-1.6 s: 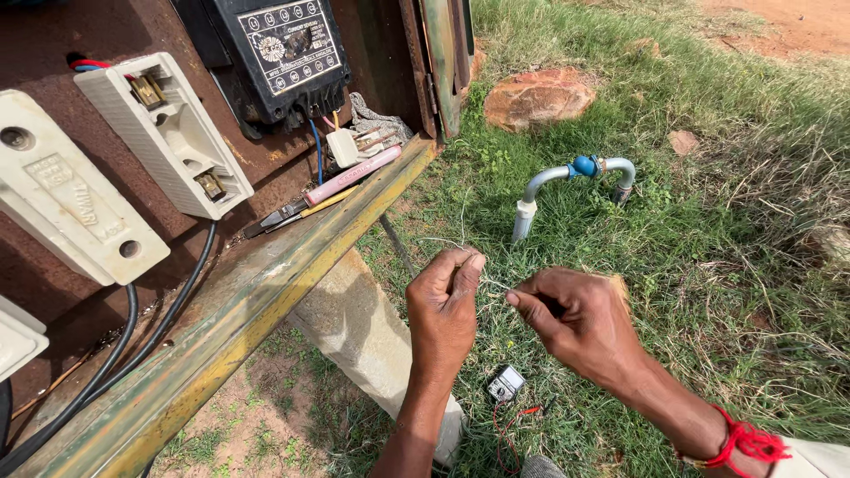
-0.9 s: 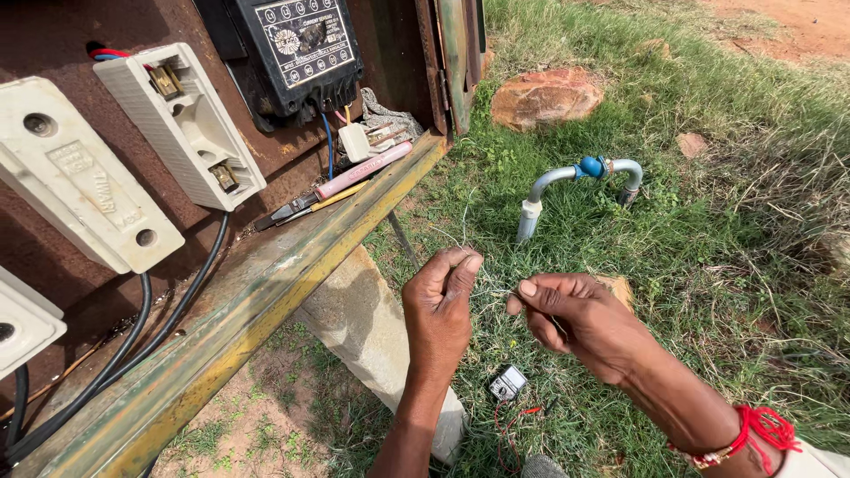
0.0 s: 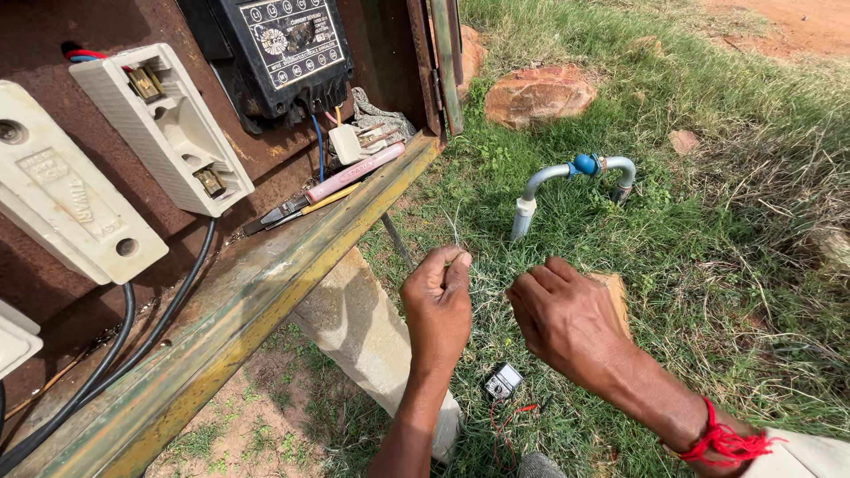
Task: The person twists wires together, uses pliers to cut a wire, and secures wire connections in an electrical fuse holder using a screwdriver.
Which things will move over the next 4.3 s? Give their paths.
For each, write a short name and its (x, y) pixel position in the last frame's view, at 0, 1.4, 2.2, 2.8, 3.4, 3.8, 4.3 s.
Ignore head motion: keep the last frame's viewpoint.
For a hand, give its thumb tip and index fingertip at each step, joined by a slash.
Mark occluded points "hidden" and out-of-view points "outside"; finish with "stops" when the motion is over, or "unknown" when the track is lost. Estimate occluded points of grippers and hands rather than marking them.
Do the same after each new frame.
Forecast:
thin silver fuse wire: (481, 276) (494, 295) (489, 299) (514, 266) (554, 246) (486, 321) (475, 302)
left hand: (468, 257)/(471, 258) (492, 286)/(492, 298) (487, 288)/(486, 286) (459, 332)/(467, 328) (397, 334)/(398, 334) (474, 316)/(487, 310) (464, 342)/(460, 354)
right hand: (513, 304)/(525, 303) (515, 302)/(522, 300) (502, 316)/(496, 322) (517, 271)/(510, 283) (557, 244)/(545, 253) (495, 310)/(485, 310) (500, 262)/(493, 267)

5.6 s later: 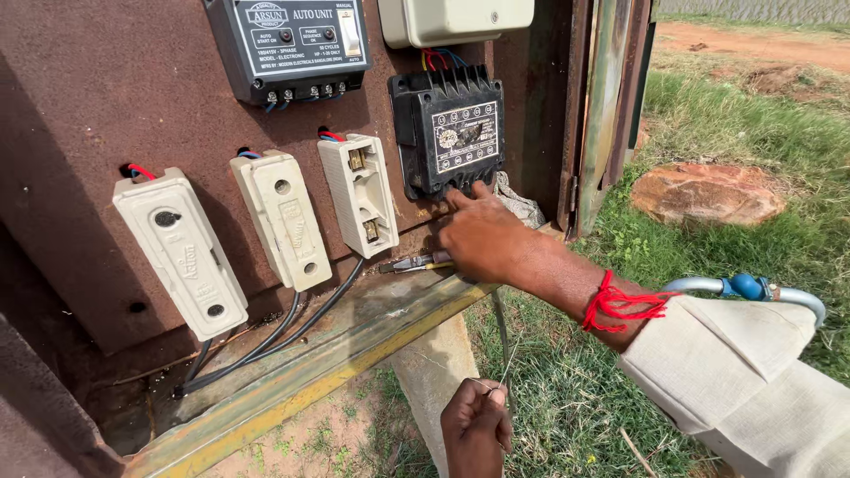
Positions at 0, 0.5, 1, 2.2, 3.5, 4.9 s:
thin silver fuse wire: (502, 377) (470, 390) (447, 405) (576, 363) (527, 352) (545, 387)
pink-handled pliers: (422, 262) (445, 251) (487, 252) (643, 326) (594, 366) (572, 405)
left hand: (498, 391)/(504, 393) (501, 400)/(505, 401) (490, 405)/(494, 406) (567, 377)/(568, 380) (538, 349)/(544, 346) (540, 386)/(547, 390)
right hand: (460, 252)/(478, 258) (478, 245)/(461, 244) (456, 271)/(437, 256) (582, 355)/(583, 343) (579, 400)/(584, 407) (570, 422)/(556, 386)

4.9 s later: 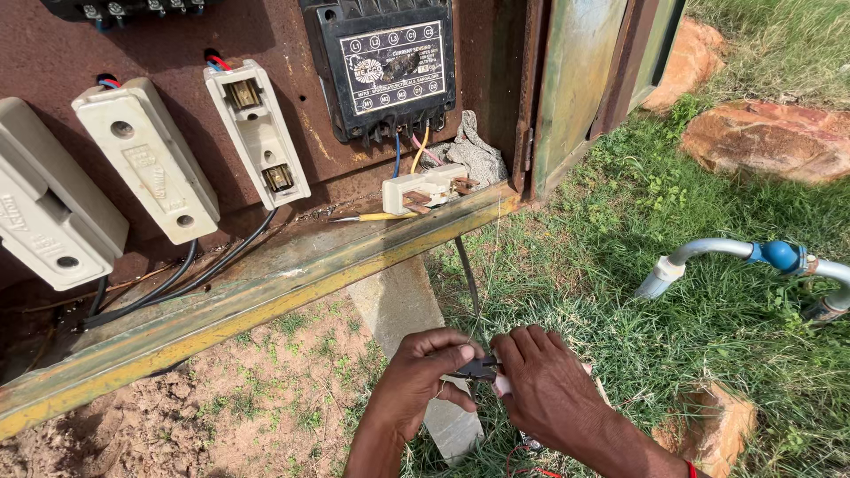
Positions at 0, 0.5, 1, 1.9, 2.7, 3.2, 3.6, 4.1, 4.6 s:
thin silver fuse wire: (475, 348) (471, 304) (436, 256) (405, 295) (462, 267) (468, 213) (463, 173) (455, 119) (524, 91)
pink-handled pliers: (494, 372) (493, 357) (484, 323) (387, 199) (384, 205) stops
white ceramic fuse carrier with copper blades: (424, 190) (424, 190) (424, 190) (424, 190) (424, 190) (424, 190) (431, 180) (455, 136) (524, 50)
left hand: (469, 347)/(478, 351) (465, 337)/(474, 341) (438, 298)/(447, 300) (396, 376)/(402, 390) (448, 315)/(458, 334) (472, 272)/(475, 287) (435, 234)/(443, 241) (401, 220)/(414, 235) (393, 222)/(399, 222)
right hand: (502, 383)/(498, 346) (506, 368)/(503, 344) (505, 337)/(480, 292) (399, 210)/(412, 185) (469, 250)/(444, 233) (493, 177)/(487, 172) (467, 189)/(473, 192) (478, 142)/(489, 143) (526, 97)/(534, 92)

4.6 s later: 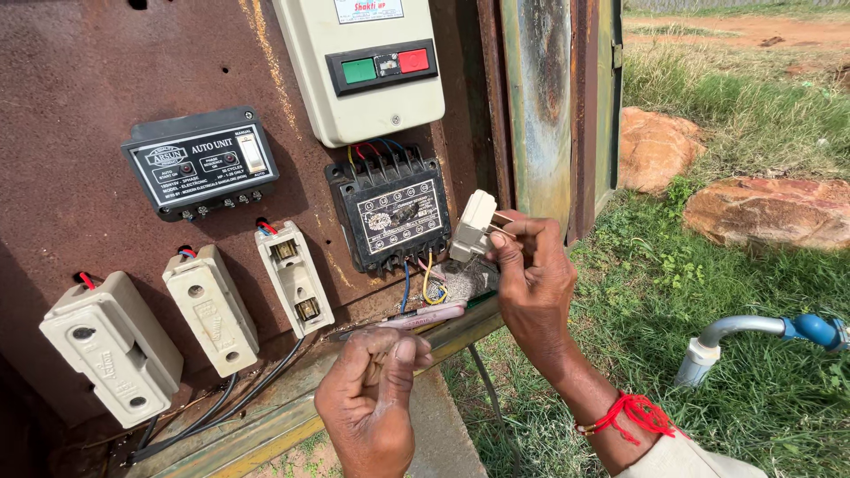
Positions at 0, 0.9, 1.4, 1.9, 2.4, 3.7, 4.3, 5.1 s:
thin silver fuse wire: (497, 230) hidden hidden hidden hidden (390, 350) (396, 351) (425, 349)
white ceramic fuse carrier with copper blades: (475, 227) (592, 250) (577, 273) (562, 280) (478, 353) (408, 413) (410, 420) (423, 422)
green-handled screwdriver with yellow shaft: hidden hidden hidden hidden (493, 297) hidden hidden (517, 266)
left hand: (406, 344)/(411, 343) (467, 251)/(469, 216) (479, 267)/(473, 264) (481, 282)/(491, 252) (489, 344)/(495, 333) (423, 404)/(413, 367) (419, 410)/(418, 373) (429, 425)/(439, 388)
right hand: (498, 234)/(505, 230) (636, 254)/(647, 253) (616, 275)/(627, 272) (600, 279)/(608, 274) (518, 305)/(520, 297) (473, 290)/(472, 292) (478, 299)/(462, 291) (531, 273)/(548, 244)

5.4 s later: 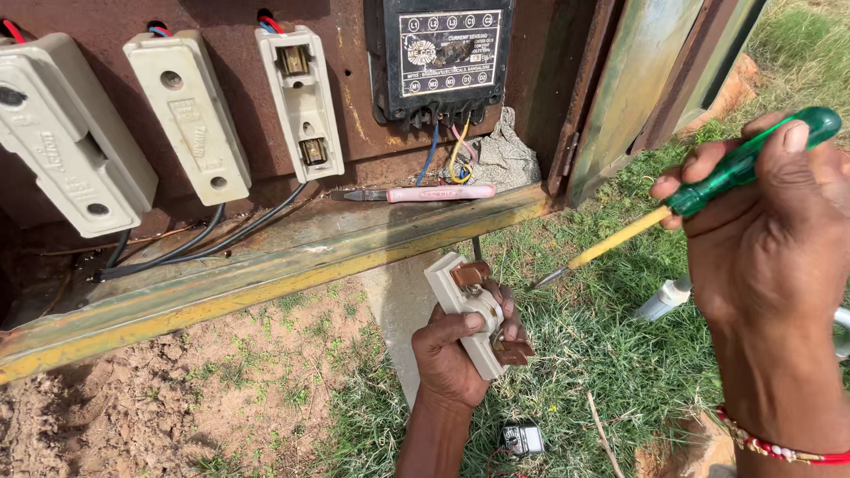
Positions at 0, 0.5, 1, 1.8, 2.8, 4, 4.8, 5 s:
white ceramic fuse carrier with copper blades: (470, 315) (514, 344) (513, 347) (507, 353) (505, 357) (499, 360) (488, 358) (482, 358)
green-handled screwdriver with yellow shaft: (691, 199) (641, 221) (624, 232) (607, 240) (601, 237) (596, 248) (577, 240) (582, 249)
left hand: (475, 321)/(487, 269) (518, 352)/(533, 312) (518, 360)/(534, 317) (502, 362)/(522, 328) (477, 326)/(524, 328) (473, 330)/(518, 338) (456, 326)/(501, 331) (452, 324)/(502, 328)
right hand: (798, 144)/(747, 160) (754, 158)/(679, 164) (724, 160)/(652, 160) (661, 164)/(641, 165) (618, 180)/(650, 156) (675, 163)/(616, 218) (667, 138)/(615, 199) (673, 118)/(608, 188)

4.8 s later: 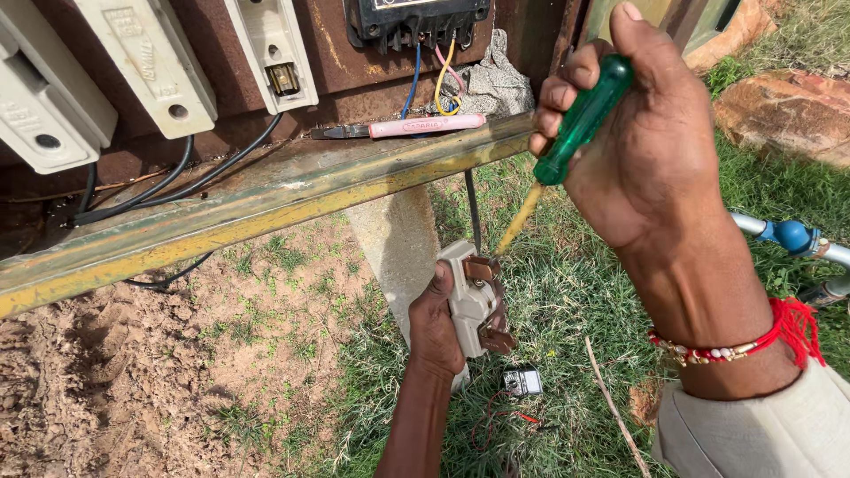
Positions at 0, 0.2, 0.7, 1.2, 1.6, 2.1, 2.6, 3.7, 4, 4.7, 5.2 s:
white ceramic fuse carrier with copper blades: (469, 299) (463, 298) (455, 295) (451, 290) (457, 292) (464, 288) (466, 284) (452, 284) (455, 289) (458, 291) (444, 287)
green-handled screwdriver with yellow shaft: (555, 162) (560, 169) (624, 186) (520, 275) (531, 271) (530, 266) (549, 275) (570, 263) (564, 268) (552, 287) (552, 253)
left hand: (434, 268)/(483, 271) (429, 265)/(484, 268) (416, 262)/(470, 263) (405, 255)/(460, 256) (411, 256)/(475, 258) (415, 253)/(479, 257) (416, 248)/(484, 249) (397, 248)/(463, 247) (396, 250)/(462, 256) (414, 254)/(487, 250) (429, 255)/(478, 265)
right hand: (660, 27)/(598, 110) outside/(590, 95) (728, 46)/(657, 130) (473, 276)/(462, 257) (482, 271)/(478, 274) (489, 260)/(486, 264) (497, 272)/(491, 272) (525, 249)/(534, 214) (507, 240)/(502, 224) (509, 238)/(503, 231) (521, 259)/(511, 250)

